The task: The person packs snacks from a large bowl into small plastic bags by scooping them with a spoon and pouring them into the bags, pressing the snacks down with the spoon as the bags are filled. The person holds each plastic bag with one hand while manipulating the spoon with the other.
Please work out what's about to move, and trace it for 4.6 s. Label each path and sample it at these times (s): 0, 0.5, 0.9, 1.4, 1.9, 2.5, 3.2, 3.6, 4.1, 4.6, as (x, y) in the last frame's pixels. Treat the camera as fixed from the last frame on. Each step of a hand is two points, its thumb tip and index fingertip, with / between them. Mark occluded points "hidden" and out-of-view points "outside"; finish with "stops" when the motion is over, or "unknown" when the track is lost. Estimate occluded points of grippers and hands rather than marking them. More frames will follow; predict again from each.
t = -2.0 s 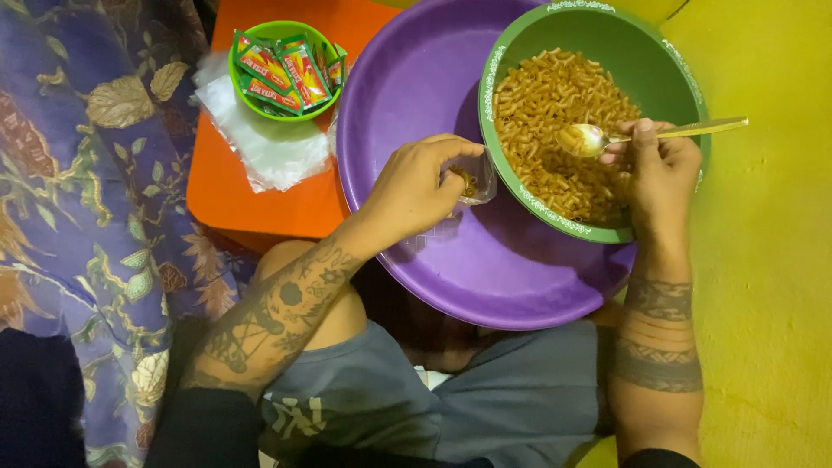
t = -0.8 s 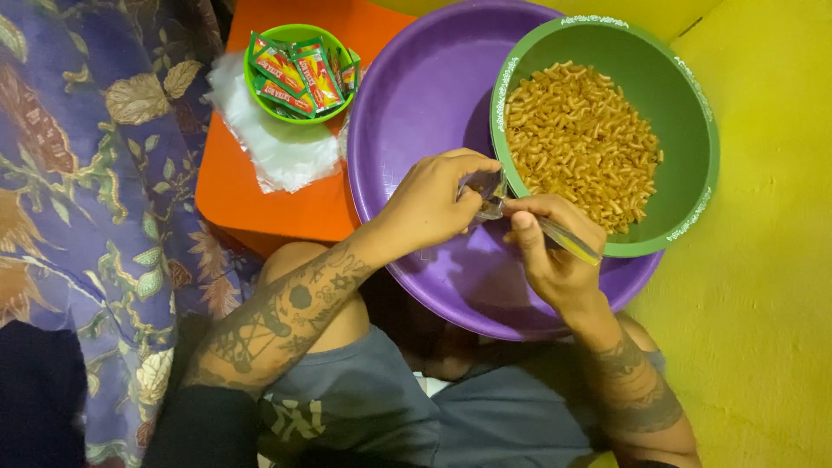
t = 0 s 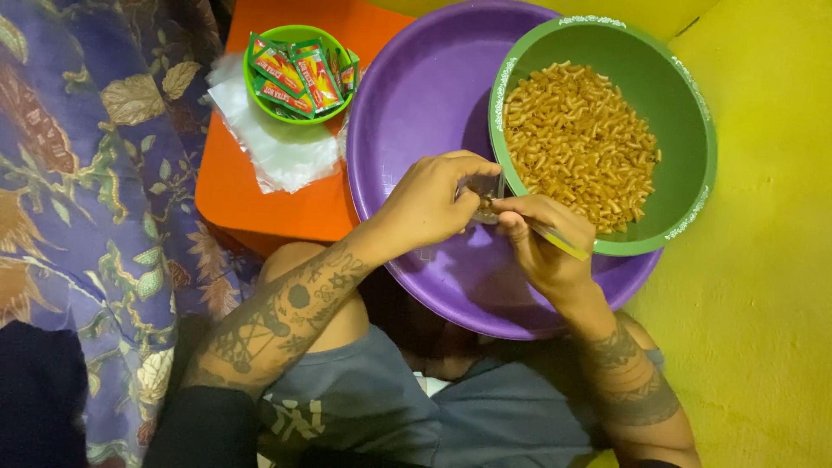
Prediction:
metal spoon: (529, 224) (509, 218) (511, 218) (515, 219) (525, 230) (503, 231) (518, 231) (510, 228) (500, 230) (515, 231)
right hand: (498, 210)/(490, 204) (485, 210)/(479, 209) (489, 207)/(480, 203) (491, 205)/(481, 202) (498, 211)/(487, 209) (482, 217)/(473, 212) (492, 210)/(482, 204) (486, 210)/(477, 206) (477, 213)/(471, 208) (487, 211)/(475, 203)

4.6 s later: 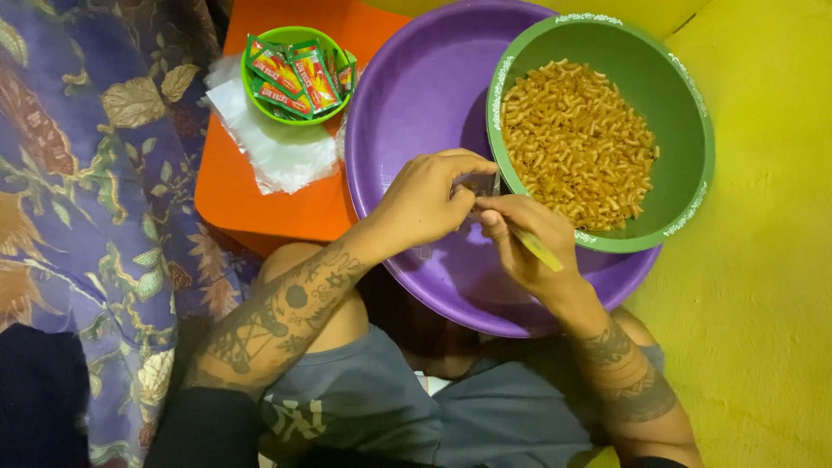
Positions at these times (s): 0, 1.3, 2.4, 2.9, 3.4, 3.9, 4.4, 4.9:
metal spoon: (514, 230) (509, 226) (505, 227) (510, 234) (501, 230) (505, 239) (559, 233) (674, 150)
small clear plastic snack bag: (477, 190) (478, 187) (476, 186) (476, 187) (477, 186) (475, 193) (475, 184) (404, 117)
left hand: (457, 197)/(490, 175) (458, 195)/(490, 172) (455, 194)/(489, 174) (455, 195)/(488, 174) (455, 194)/(490, 173) (455, 199)/(491, 191) (448, 183)/(487, 160) (382, 115)/(400, 79)
right hand: (486, 210)/(474, 203) (483, 209)/(470, 205) (482, 209)/(470, 202) (483, 215)/(470, 205) (478, 214)/(467, 206) (477, 218)/(468, 208) (533, 203)/(512, 188) (675, 141)/(681, 139)

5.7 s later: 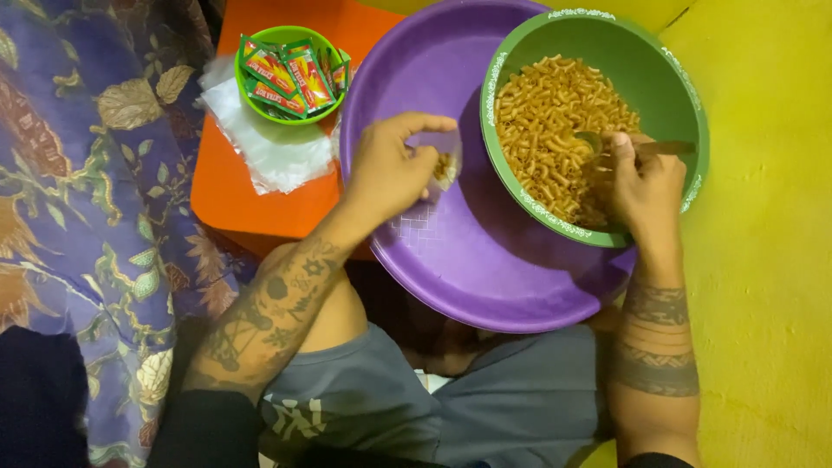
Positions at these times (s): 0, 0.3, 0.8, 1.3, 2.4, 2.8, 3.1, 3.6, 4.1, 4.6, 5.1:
metal spoon: (637, 146) (652, 145) (662, 144) (630, 163) (648, 151) (640, 149) (645, 149) (591, 176) (510, 212) (527, 217) (515, 214)
small clear plastic snack bag: (439, 162) (469, 191) (477, 197) (480, 201) (476, 193) (476, 193) (476, 194) (482, 200) (477, 199) stops
left hand: (420, 156)/(451, 130) (447, 191)/(481, 168) (457, 202)/(491, 177) (462, 209)/(493, 177) (458, 202)/(488, 172) (454, 203)/(487, 172) (454, 202)/(487, 173) (459, 206)/(492, 172) (458, 204)/(491, 177) (453, 200)/(485, 174) (452, 199)/(484, 174)
right hand: (621, 137)/(615, 142) (638, 134)/(621, 143) (652, 129)/(626, 136) (613, 151)/(593, 150) (631, 138)/(616, 143) (620, 141)/(604, 154) (630, 139)/(610, 151) (577, 166)/(556, 174) (486, 208)/(483, 197) (507, 214)/(496, 202) (502, 211)/(492, 204)

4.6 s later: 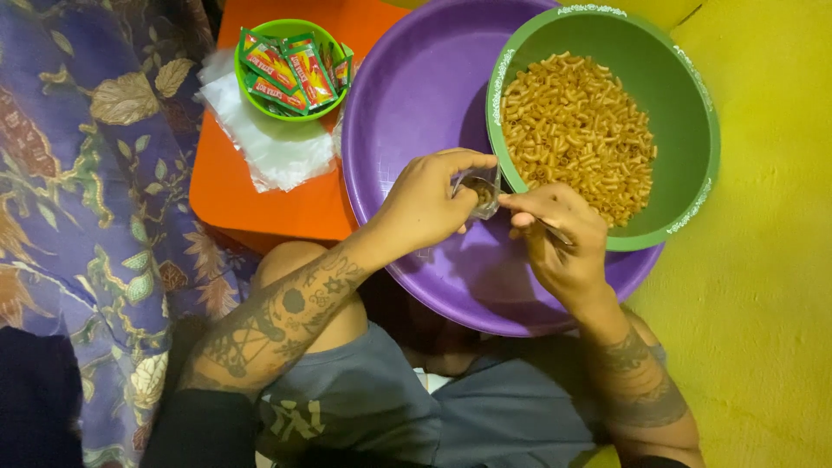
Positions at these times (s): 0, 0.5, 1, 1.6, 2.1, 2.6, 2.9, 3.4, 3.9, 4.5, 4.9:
metal spoon: (530, 216) (518, 212) (527, 211) (513, 212) (522, 212) (516, 210) (510, 214) (515, 220) (506, 221) stops
right hand: (510, 213)/(499, 200) (505, 209)/(494, 202) (516, 212)/(504, 205) (503, 214)/(496, 206) (512, 210)/(503, 203) (504, 211)/(495, 202) (496, 213)/(488, 204) (491, 215)/(481, 204) (482, 216)/(478, 207) stops

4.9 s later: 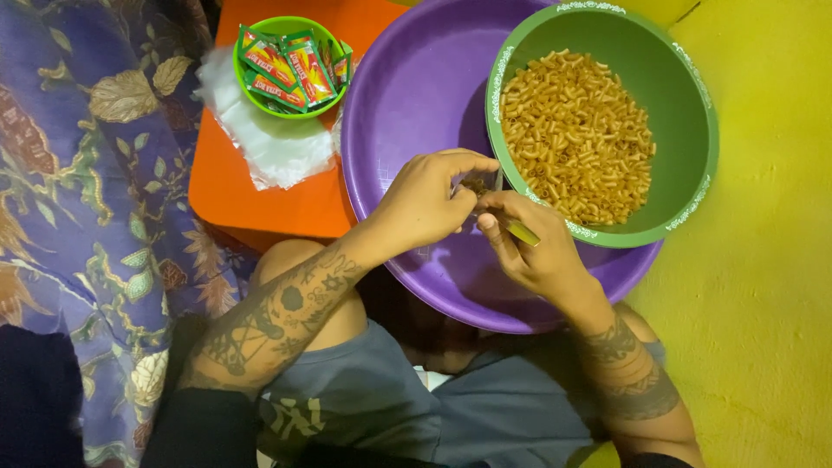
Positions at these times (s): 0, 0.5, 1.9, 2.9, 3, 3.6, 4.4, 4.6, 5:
metal spoon: (502, 221) (504, 221) (546, 232) (529, 145) (525, 147) (537, 178) (537, 181) (529, 186) (531, 186)
small clear plastic snack bag: (478, 190) (479, 190) (484, 213) (469, 142) (469, 140) (477, 172) stops
left hand: (456, 194)/(491, 172) (456, 195)/(491, 171) (457, 247)/(480, 157) (473, 193)/(480, 156) (479, 194)/(478, 154) (468, 219)/(468, 177) stops
right hand: (480, 212)/(474, 204) (481, 212)/(476, 203) (522, 225)/(510, 219) (516, 151)/(506, 141) (509, 148)/(499, 140) (519, 175)/(509, 163) (514, 179)/(503, 170) stops

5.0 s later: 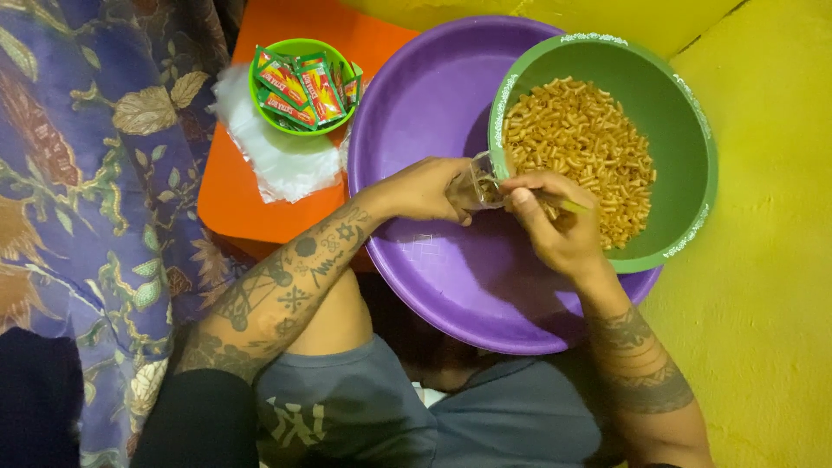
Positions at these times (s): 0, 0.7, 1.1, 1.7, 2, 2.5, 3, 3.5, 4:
right hand: (515, 191)/(506, 183) (506, 194)/(499, 188) (513, 193)/(507, 187) (517, 188)/(508, 182) (516, 192)/(508, 184) (509, 195)/(501, 189) (511, 197)/(504, 190) (507, 197)/(500, 193) (501, 200)/(496, 192)

